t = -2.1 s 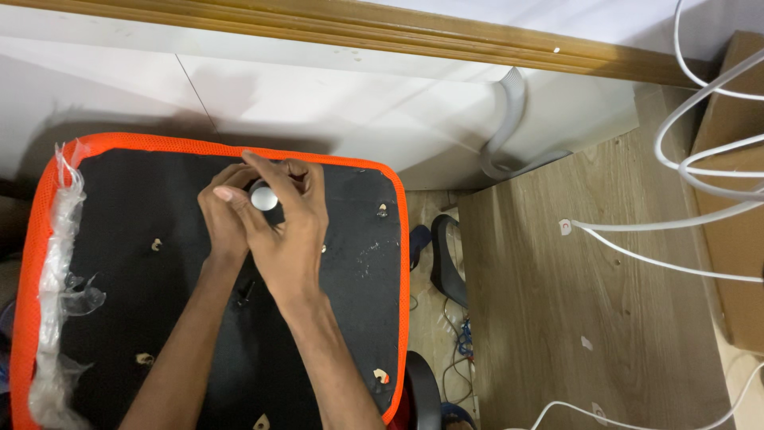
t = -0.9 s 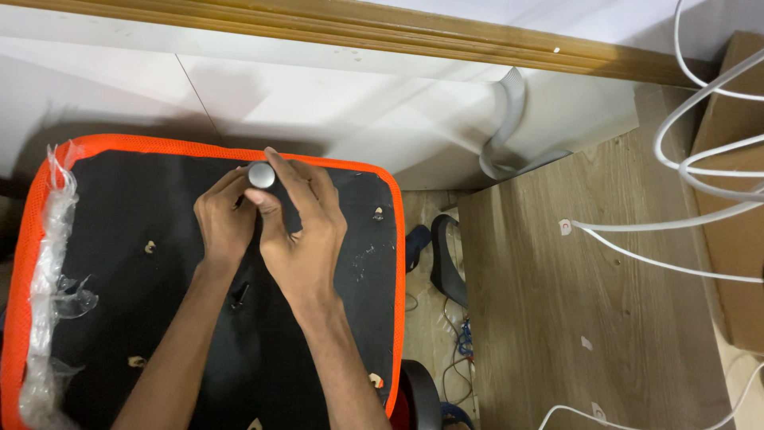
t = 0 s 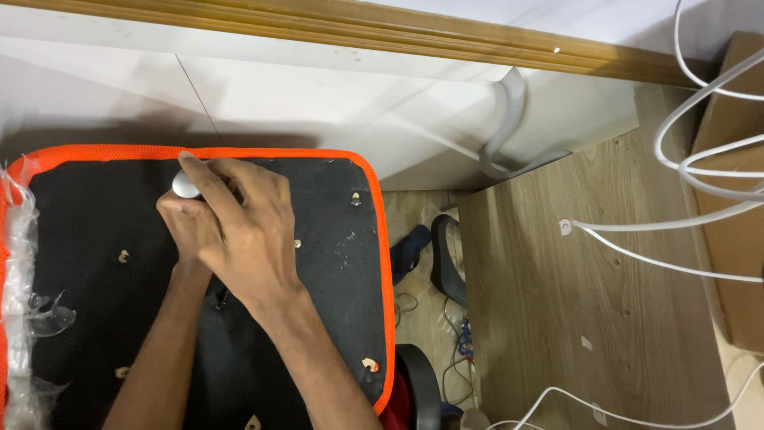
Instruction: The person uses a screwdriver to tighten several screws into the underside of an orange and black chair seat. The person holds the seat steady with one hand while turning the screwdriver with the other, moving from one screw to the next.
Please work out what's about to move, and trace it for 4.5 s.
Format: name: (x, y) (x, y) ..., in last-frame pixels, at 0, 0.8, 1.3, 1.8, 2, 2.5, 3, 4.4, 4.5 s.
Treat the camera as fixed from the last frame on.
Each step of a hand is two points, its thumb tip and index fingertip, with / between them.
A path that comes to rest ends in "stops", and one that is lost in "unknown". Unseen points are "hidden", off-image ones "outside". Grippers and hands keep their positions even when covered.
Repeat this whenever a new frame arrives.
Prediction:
black screwdriver with silver cap: (189, 185) (218, 183) (198, 182) (220, 189) (209, 180) (185, 178) (116, 191) (163, 178) (186, 172)
orange and black chair seat: (189, 296) (194, 296) (194, 295) (195, 295) (193, 295) (180, 298) (160, 303) (193, 296) (198, 295)
left hand: (232, 178)/(229, 188) (232, 181)/(239, 161) (221, 178)/(224, 176) (233, 174)/(231, 168) (233, 177)/(228, 167) (209, 176)/(207, 187) (190, 194)/(201, 193) (228, 184)/(235, 180) (233, 180)/(240, 195)
right hand: (180, 194)/(187, 157) (239, 187)/(225, 162) (199, 198)/(212, 163) (196, 201)/(216, 163) (201, 192)/(217, 162) (180, 187)/(184, 162) (128, 204)/(127, 173) (180, 187)/(184, 154) (200, 185)/(202, 153)

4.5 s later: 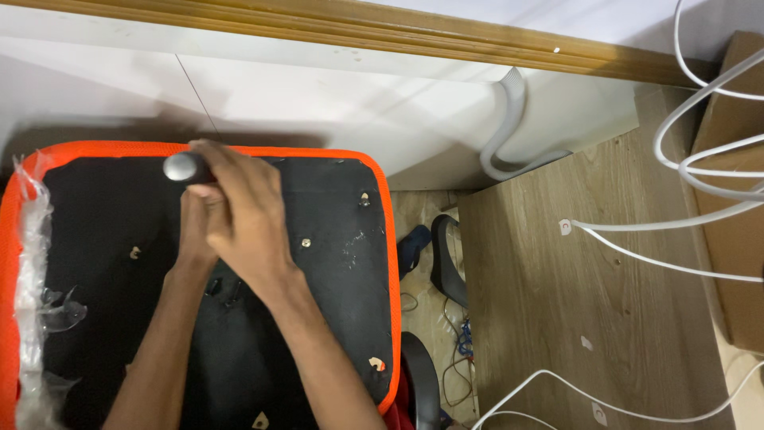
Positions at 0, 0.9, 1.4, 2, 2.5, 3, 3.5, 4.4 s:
black screwdriver with silver cap: (187, 168) (234, 159) (276, 179) (314, 178) (328, 179) (335, 177) (343, 180) (341, 175)
orange and black chair seat: (199, 293) (225, 293) (232, 294) (242, 291) (244, 291) (244, 291) (237, 291) (235, 291)
left hand: (235, 178)/(241, 193) (289, 194)/(287, 181) (296, 194)/(288, 200) (296, 186)/(303, 173) (305, 191)/(315, 169) (303, 189)/(316, 174) (314, 186)/(319, 162) (318, 184)/(317, 165)
right hand: (201, 182)/(203, 150) (236, 183)/(264, 151) (250, 172)/(284, 149) (300, 180)/(319, 151) (312, 185)/(330, 159) (311, 184)/(338, 168) (321, 187)/(349, 163) (327, 191)/(351, 157)

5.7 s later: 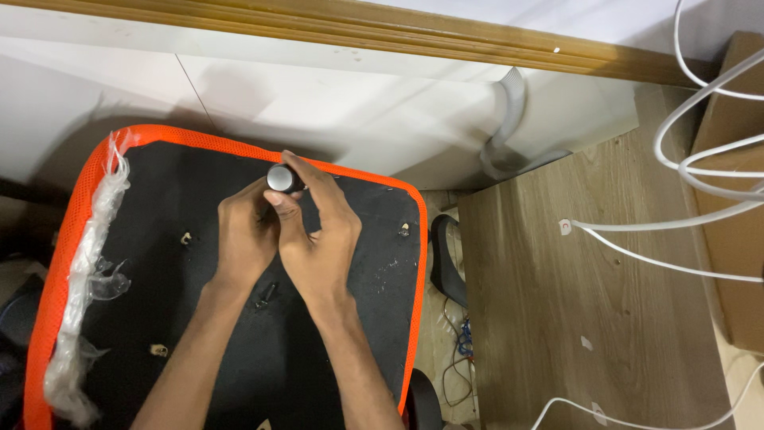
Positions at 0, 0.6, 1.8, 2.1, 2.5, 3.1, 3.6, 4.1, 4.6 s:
black screwdriver with silver cap: (282, 179) (292, 171) (254, 184) (240, 174) (238, 188) (243, 174) (247, 174) (245, 175) (234, 181)
orange and black chair seat: (238, 294) (212, 294) (206, 292) stops
left hand: (291, 196)/(292, 188) (275, 186)/(271, 161) (244, 191)/(253, 164) (235, 186)/(243, 163) (247, 190)/(248, 172) (239, 189)/(250, 164) (258, 186)/(247, 161) (248, 180)/(244, 164) (246, 177)/(235, 173)
right hand: (269, 188)/(289, 156) (269, 182)/(293, 144) (238, 191)/(261, 160) (240, 186)/(242, 147) (219, 202)/(231, 156) (235, 189)/(250, 150) (226, 190)/(246, 147) (234, 193)/(245, 149) (225, 198)/(228, 156)

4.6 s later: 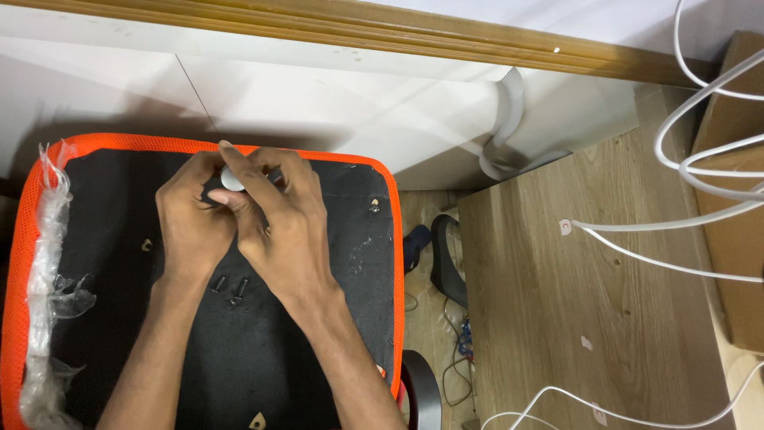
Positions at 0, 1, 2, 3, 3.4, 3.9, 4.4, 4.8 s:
black screwdriver with silver cap: (234, 179) (239, 177) (242, 183) (249, 192) (243, 195) (237, 185) (240, 192) (224, 194)
left hand: (245, 175)/(235, 171) (251, 179)/(236, 172) (251, 184)/(246, 173) (249, 191)/(255, 169) (248, 190)/(252, 171) (248, 190)/(250, 169) (239, 186)/(245, 167) (238, 179)/(242, 186)
right hand: (225, 196)/(228, 154) (238, 193)/(211, 162) (234, 200)/(216, 158) (248, 205)/(232, 154) (254, 205)/(231, 153) (247, 205)/(237, 159) (240, 201)/(229, 167) (255, 215)/(216, 173)

